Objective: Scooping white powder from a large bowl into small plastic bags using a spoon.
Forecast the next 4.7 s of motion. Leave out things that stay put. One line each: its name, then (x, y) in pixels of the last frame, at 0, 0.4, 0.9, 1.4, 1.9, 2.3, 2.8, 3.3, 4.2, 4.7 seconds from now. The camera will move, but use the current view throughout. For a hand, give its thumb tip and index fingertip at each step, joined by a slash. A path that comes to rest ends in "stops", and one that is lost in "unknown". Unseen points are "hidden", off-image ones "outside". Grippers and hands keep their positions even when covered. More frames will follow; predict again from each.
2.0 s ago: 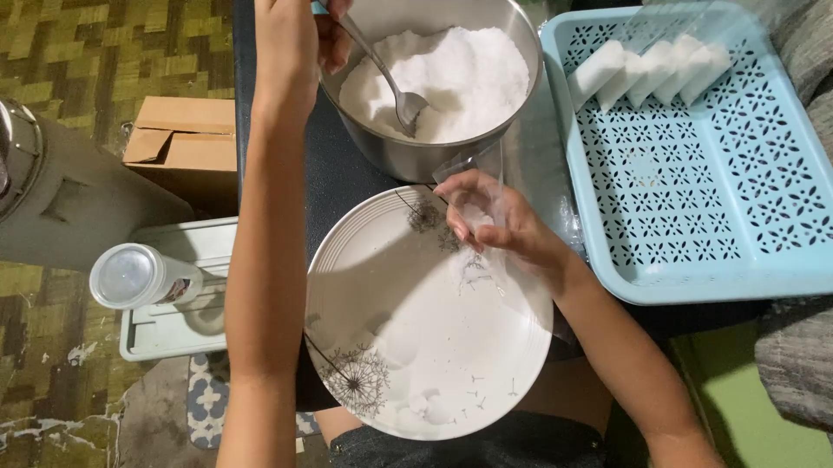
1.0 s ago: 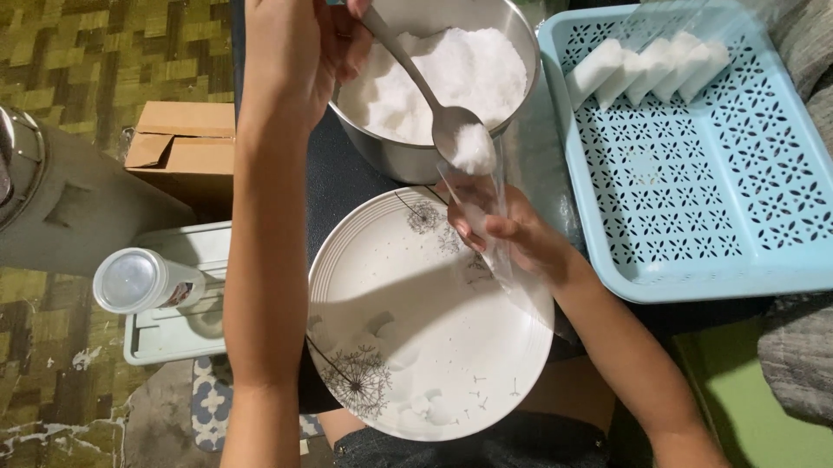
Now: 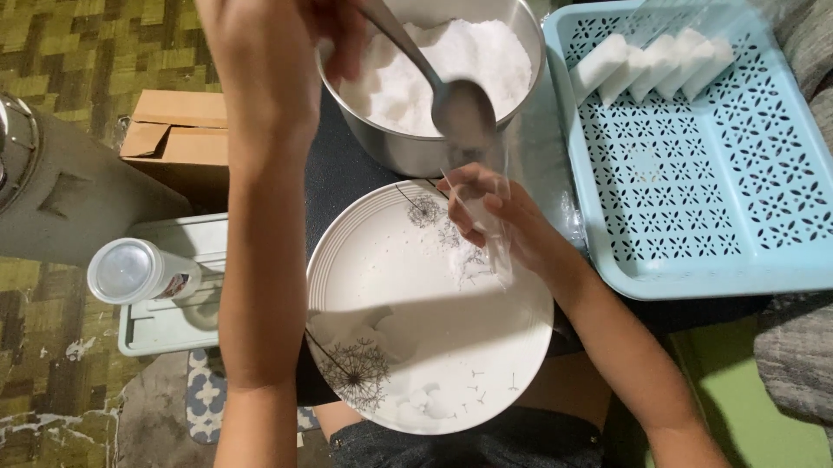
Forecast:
metal spoon: (419, 62) (363, 15) (364, 51) (366, 107) (338, 90) (344, 114) (349, 140) (376, 161) (328, 70) (376, 97)
left hand: outside/(328, 50) outside outside/(324, 5) (315, 99)/(332, 108) (238, 113)/(280, 116) (216, 125)/(271, 125) (205, 135)/(264, 133) (239, 158)/(314, 151) (270, 117)/(310, 100) (322, 123)/(352, 118)
right hand: (486, 199)/(444, 190) (472, 211)/(441, 188) (485, 187)/(452, 172) (482, 191)/(453, 168) (465, 219)/(437, 178) (476, 211)/(435, 185) (483, 221)/(429, 185) (474, 214)/(432, 202) (459, 234)/(434, 197) (461, 235)/(434, 197)

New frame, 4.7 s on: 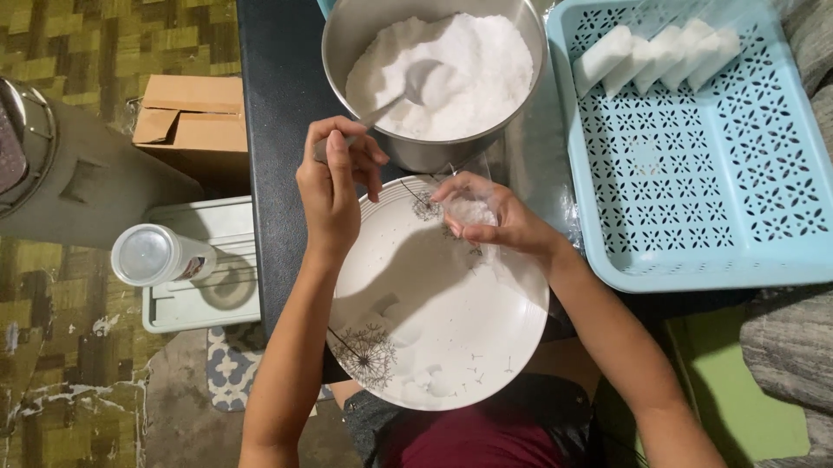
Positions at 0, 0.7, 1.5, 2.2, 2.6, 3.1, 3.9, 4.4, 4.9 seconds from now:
metal spoon: (383, 112) (369, 122) (353, 150) (366, 167) (385, 181) (394, 188) (355, 143) (360, 108) (377, 127)
left hand: (334, 138)/(361, 130) (278, 135)/(317, 132) (234, 145)/(278, 153) (246, 150)/(299, 165) (277, 163)/(336, 179) (285, 176)/(351, 188) (225, 182)/(288, 162) (323, 146)/(345, 136) (303, 141)/(337, 143)
right hand: (461, 235)/(438, 198) (466, 228)/(436, 185) (479, 215)/(434, 195) (475, 217)/(425, 205) (475, 194)/(441, 211) (478, 191)/(452, 211) (474, 222)/(441, 201) (470, 228)/(436, 204) (470, 231)/(435, 204)

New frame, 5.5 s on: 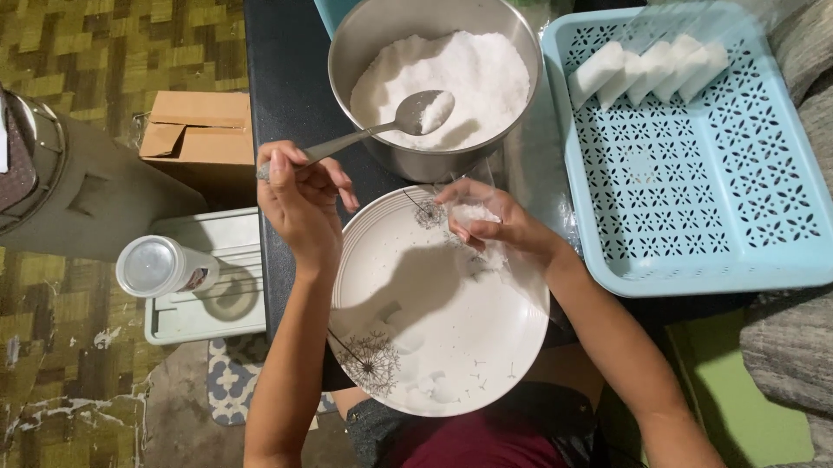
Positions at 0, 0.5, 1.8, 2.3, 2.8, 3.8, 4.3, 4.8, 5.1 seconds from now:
metal spoon: (357, 137) (368, 158) (387, 202) (368, 199) (406, 247) (408, 260) (404, 259) (397, 269) (401, 305)
small clear plastic bag: (484, 226) (487, 226) (484, 232) (480, 234) (463, 262) (463, 280) (457, 276) (476, 294) (479, 310)
left hand: (268, 158)/(298, 161) (263, 172)/(297, 178) (278, 196)/(337, 211) (242, 222)/(310, 222) (331, 213)/(375, 245) (360, 226)/(393, 260) (357, 223)/(392, 256) (270, 196)/(366, 248) (286, 207)/(371, 251)
right hand: (473, 230)/(439, 202) (475, 226)/(442, 196) (469, 234)/(449, 228) (457, 248)/(432, 213) (436, 287)/(414, 252) (428, 238)/(439, 229) (456, 278)/(437, 260) (478, 262)/(453, 252) (499, 281)/(479, 276)

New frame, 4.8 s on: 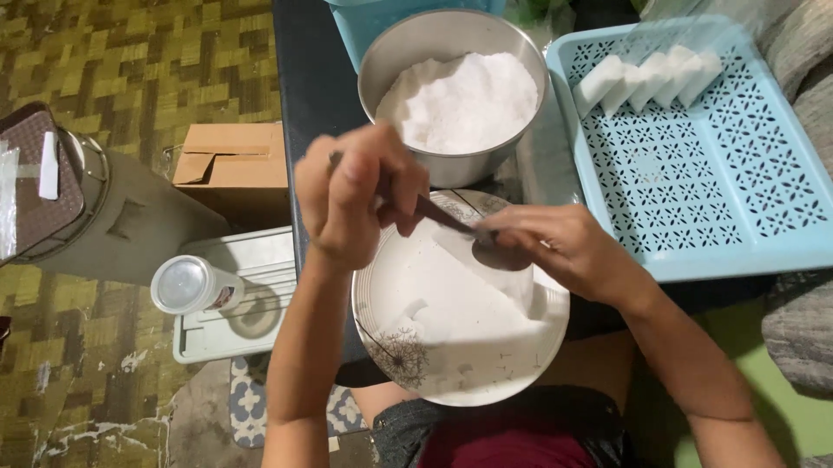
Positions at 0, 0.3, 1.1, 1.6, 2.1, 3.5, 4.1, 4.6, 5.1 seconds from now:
metal spoon: (442, 217) (456, 223) (451, 150) (475, 163) (442, 160) (368, 70) (389, 82) (394, 98) (399, 114)
small clear plastic bag: (501, 268) (504, 282) (482, 279) (477, 271) (471, 280) (471, 267) (476, 266) (470, 262) (468, 260)
left hand: (353, 151)/(413, 209) (385, 135)/(427, 193) (459, 72)/(447, 134) (501, 109)/(483, 155) (449, 98)/(443, 152) (323, 13)/(351, 53) (325, 33)/(353, 58) unknown
right hand: (502, 238)/(478, 233) (522, 252)/(502, 254) (459, 235)/(429, 233) (457, 241)/(447, 235) (450, 254)/(442, 241) (456, 239)/(439, 220) stops

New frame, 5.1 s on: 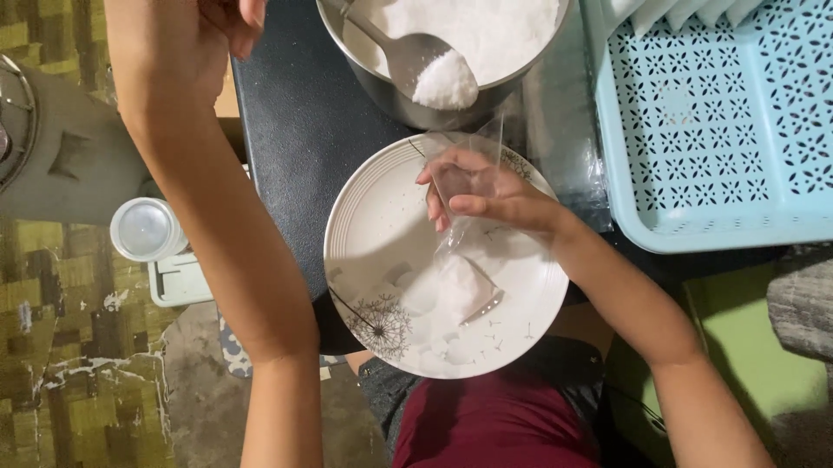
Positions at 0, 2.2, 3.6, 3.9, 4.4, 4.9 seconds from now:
metal spoon: (370, 31) outside outside outside (350, 23) (359, 32)
left hand: outside/(244, 1) outside/(188, 4) outside outside outside outside
right hand: (451, 209)/(425, 185) (454, 199)/(430, 164) (451, 208)/(422, 189) (462, 200)/(421, 191) (513, 147)/(420, 192) (505, 147)/(418, 189)

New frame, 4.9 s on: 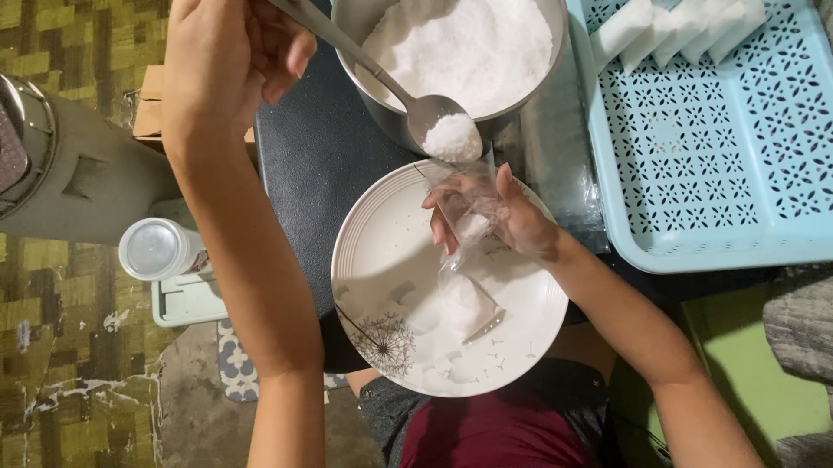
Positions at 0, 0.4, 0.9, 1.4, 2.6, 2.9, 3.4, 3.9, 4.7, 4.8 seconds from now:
metal spoon: (375, 70) (393, 92) (394, 107) (388, 1) (387, 23) (398, 34) (375, 21) (355, 52) (381, 101) (386, 106)
left hand: outside/(272, 35) outside/(341, 34) outside/(366, 64) outside outside outside/(357, 1) outside outside outside/(365, 67) outside/(370, 74)

